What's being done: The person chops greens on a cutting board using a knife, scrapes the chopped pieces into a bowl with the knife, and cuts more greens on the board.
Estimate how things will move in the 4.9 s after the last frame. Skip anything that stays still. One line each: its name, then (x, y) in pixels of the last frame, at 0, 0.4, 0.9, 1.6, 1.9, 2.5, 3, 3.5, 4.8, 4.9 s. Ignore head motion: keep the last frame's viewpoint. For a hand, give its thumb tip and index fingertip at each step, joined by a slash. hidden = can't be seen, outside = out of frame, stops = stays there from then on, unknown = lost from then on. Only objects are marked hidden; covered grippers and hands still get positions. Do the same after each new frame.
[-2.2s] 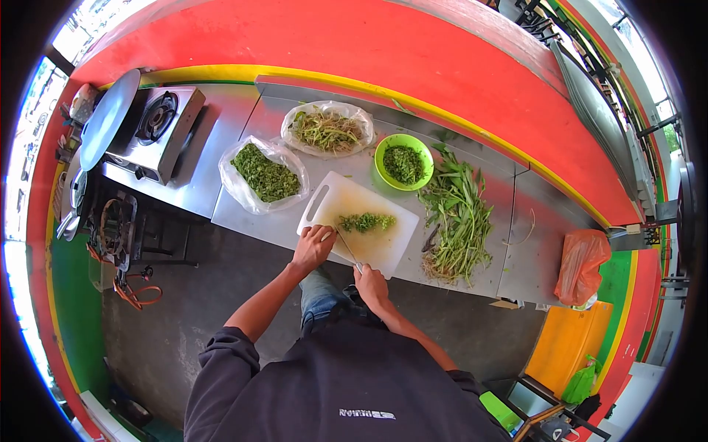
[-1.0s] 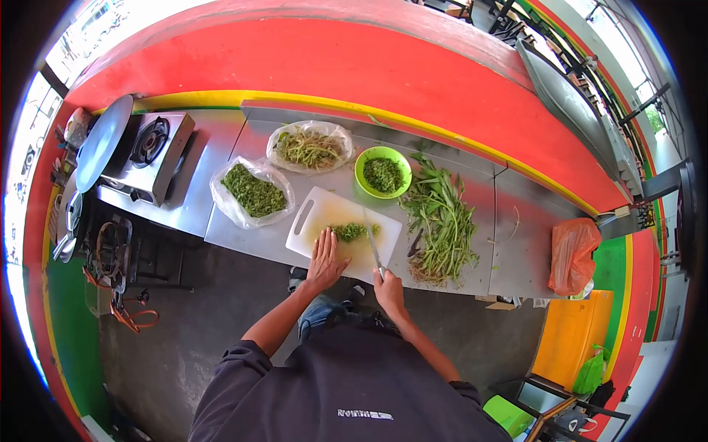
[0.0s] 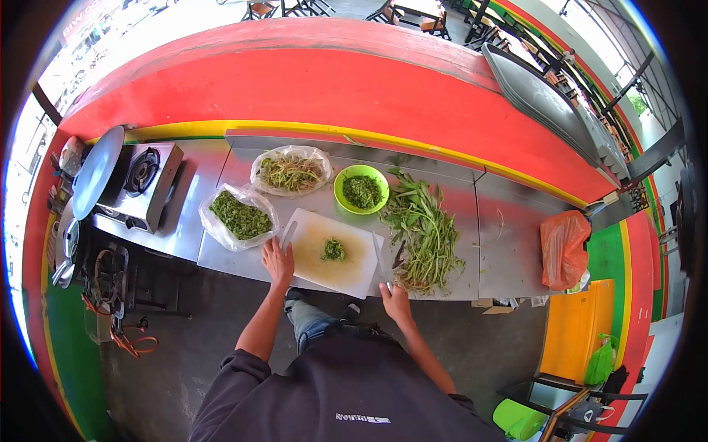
kitchen knife: (382, 265) (386, 269) (386, 278) (356, 242) (357, 223) (361, 212) (375, 199) (381, 201) (449, 237) (457, 232)
white cutting board: (331, 252) (330, 255) (333, 268) (331, 224) (327, 218) (326, 220) (329, 226) (322, 229) (332, 255) (331, 254)
small pile of chopped greens: (333, 251) (333, 251) (338, 264) (336, 215) (337, 206) hidden hidden hidden hidden hidden
left hand: (286, 242)/(275, 234) (282, 243)/(277, 243) (298, 254)/(291, 265) (292, 213)/(288, 228) (290, 204)/(287, 220) (289, 207)/(286, 221) (287, 214)/(285, 226) (276, 223)/(278, 236) (287, 238)/(285, 238) (288, 241)/(284, 238)
right hand: (381, 281)/(387, 291) (385, 289)/(388, 299) (392, 296)/(395, 304) (379, 255)/(381, 250) (376, 237)/(377, 233) (380, 221)/(381, 221) (386, 210)/(389, 212) (393, 212)/(395, 211) (444, 257)/(448, 263) (449, 253)/(452, 255)

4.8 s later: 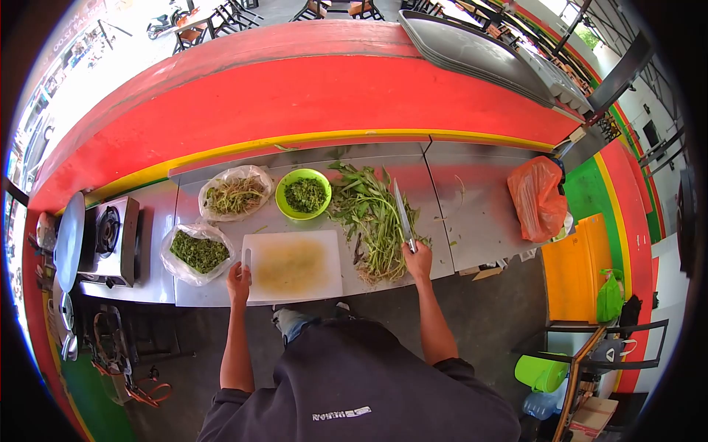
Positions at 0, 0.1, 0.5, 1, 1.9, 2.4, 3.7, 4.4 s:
kitchen knife: (404, 219) (410, 212) (421, 201) (364, 221) (326, 283) (325, 287) (317, 277) (351, 271)
long leafy green stalk: hidden hidden (387, 197) (336, 227) (286, 268) (284, 271) (282, 273) (276, 285)
left hand: (245, 261)/(244, 261) (246, 263)/(243, 261) (253, 259)/(250, 254) (314, 248)/(309, 228) (285, 273)/(282, 271) (287, 272)/(288, 265) (291, 273)/(296, 260) (313, 253)/(310, 244)
right hand: (403, 240)/(409, 246) (407, 236)/(411, 237) (423, 219)/(428, 215) (373, 237)/(376, 227) (337, 302)/(340, 290) (335, 303)/(337, 290) (327, 290)/(327, 281) (355, 288)/(354, 282)

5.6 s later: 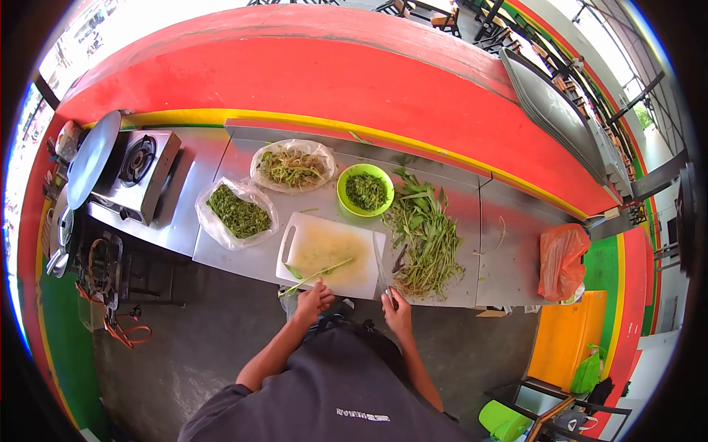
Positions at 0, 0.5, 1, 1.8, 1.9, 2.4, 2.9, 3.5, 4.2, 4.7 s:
kitchen knife: (383, 275) (374, 272) (374, 274) (371, 282) (371, 281) (359, 285) (352, 294) (349, 293) (355, 290) (356, 285)
long leafy green stalk: (315, 275) (312, 279) (329, 248) (322, 227) (326, 226) (325, 233) (325, 234) (323, 235) (330, 245) (328, 247)
left hand: (321, 274)/(328, 284) (308, 274)/(307, 281) (322, 242)/(322, 239) (343, 256)/(338, 259) (340, 258)/(336, 260) (330, 269)/(329, 266) (328, 272)/(325, 268) (326, 269)/(325, 266) (328, 279)/(321, 276) (328, 283)/(320, 281)
right hand: (383, 293)/(388, 283) (382, 294)/(385, 282) (383, 298)/(385, 286) (379, 300)/(381, 289) (380, 301)/(382, 291) (372, 305)/(367, 305) (367, 306)/(359, 305) (364, 307)/(362, 312) (369, 309)/(364, 310) (369, 305)/(369, 311)

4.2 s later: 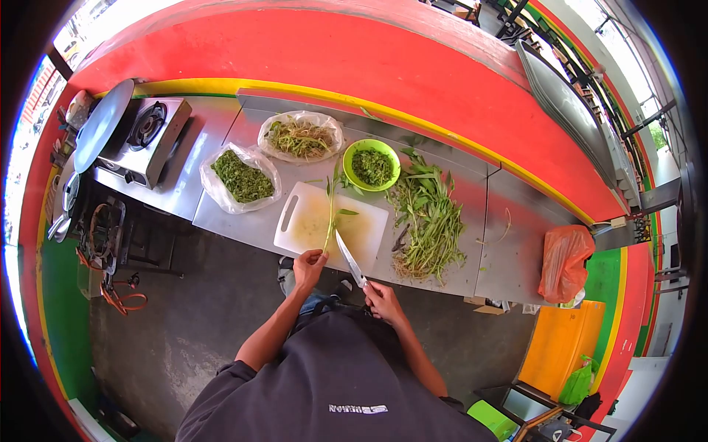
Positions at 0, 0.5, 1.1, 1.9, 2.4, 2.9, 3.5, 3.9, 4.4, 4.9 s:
long leafy green stalk: (331, 217) (329, 219) (328, 220) (327, 221) (327, 222) (328, 224) (329, 225) (326, 226) (327, 230) (328, 234)
left hand: (326, 252)/(319, 249) (325, 255)/(318, 254) (329, 258)/(321, 258) (331, 260)/(324, 258) (331, 261)/(324, 260) (327, 260)/(324, 257) (319, 264)/(323, 268) (320, 273)/(321, 275) (327, 275)/(328, 277) (328, 273)/(329, 274)

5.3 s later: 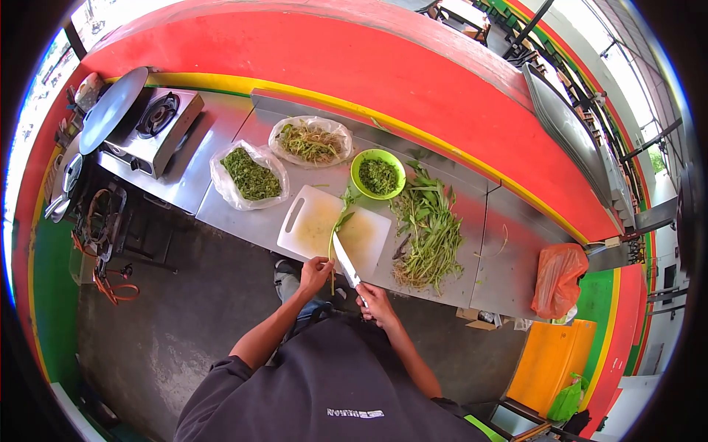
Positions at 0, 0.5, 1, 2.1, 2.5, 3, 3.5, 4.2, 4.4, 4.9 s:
long leafy green stalk: (332, 240) (329, 245) (325, 246) (331, 247) (328, 250) (325, 264) stops
left hand: (333, 258)/(330, 259) (326, 266)/(327, 267) (322, 265)/(322, 264) (328, 265)/(331, 269) (323, 267)/(325, 270) (326, 269)/(324, 273) (330, 270)/(325, 272) (334, 274)/(324, 275) stops

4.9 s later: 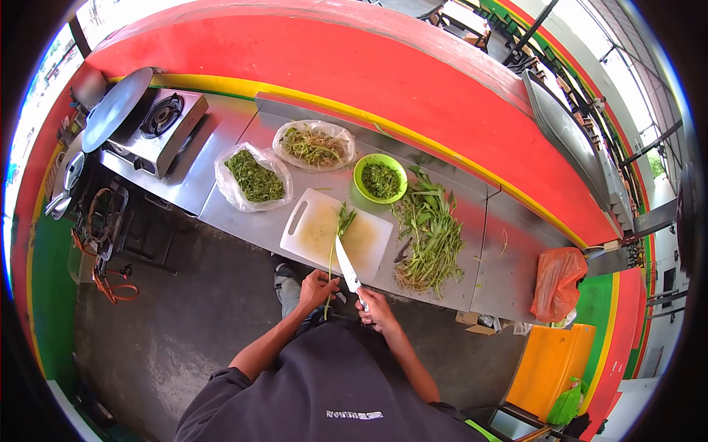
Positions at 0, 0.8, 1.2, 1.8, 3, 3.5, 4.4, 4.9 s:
kitchen knife: (348, 273) (350, 270) (351, 270) (361, 262) (364, 257) (352, 245) (323, 232) (370, 253)
long leafy green stalk: (331, 267) (331, 268) (333, 268) (330, 234) (343, 234) (332, 230) (320, 225) (334, 241)
small bunch of cut green leaves: (345, 219) (345, 219) (345, 219) (345, 219) (345, 219) (345, 219) (323, 211) (325, 212)
left hand: (339, 277)/(328, 278) (338, 278)/(329, 278) (339, 279)/(332, 281) (338, 231)/(330, 229) (338, 236)/(335, 233) (323, 233)/(320, 230) (319, 233)/(313, 228) (327, 242)/(325, 240)
right hand: (359, 287)/(356, 292) (357, 287)/(360, 286) (357, 283)/(361, 284) (362, 276)/(362, 274) (363, 274)/(362, 271) (345, 263)/(345, 265) (314, 241)/(321, 239) (368, 276)/(375, 267)

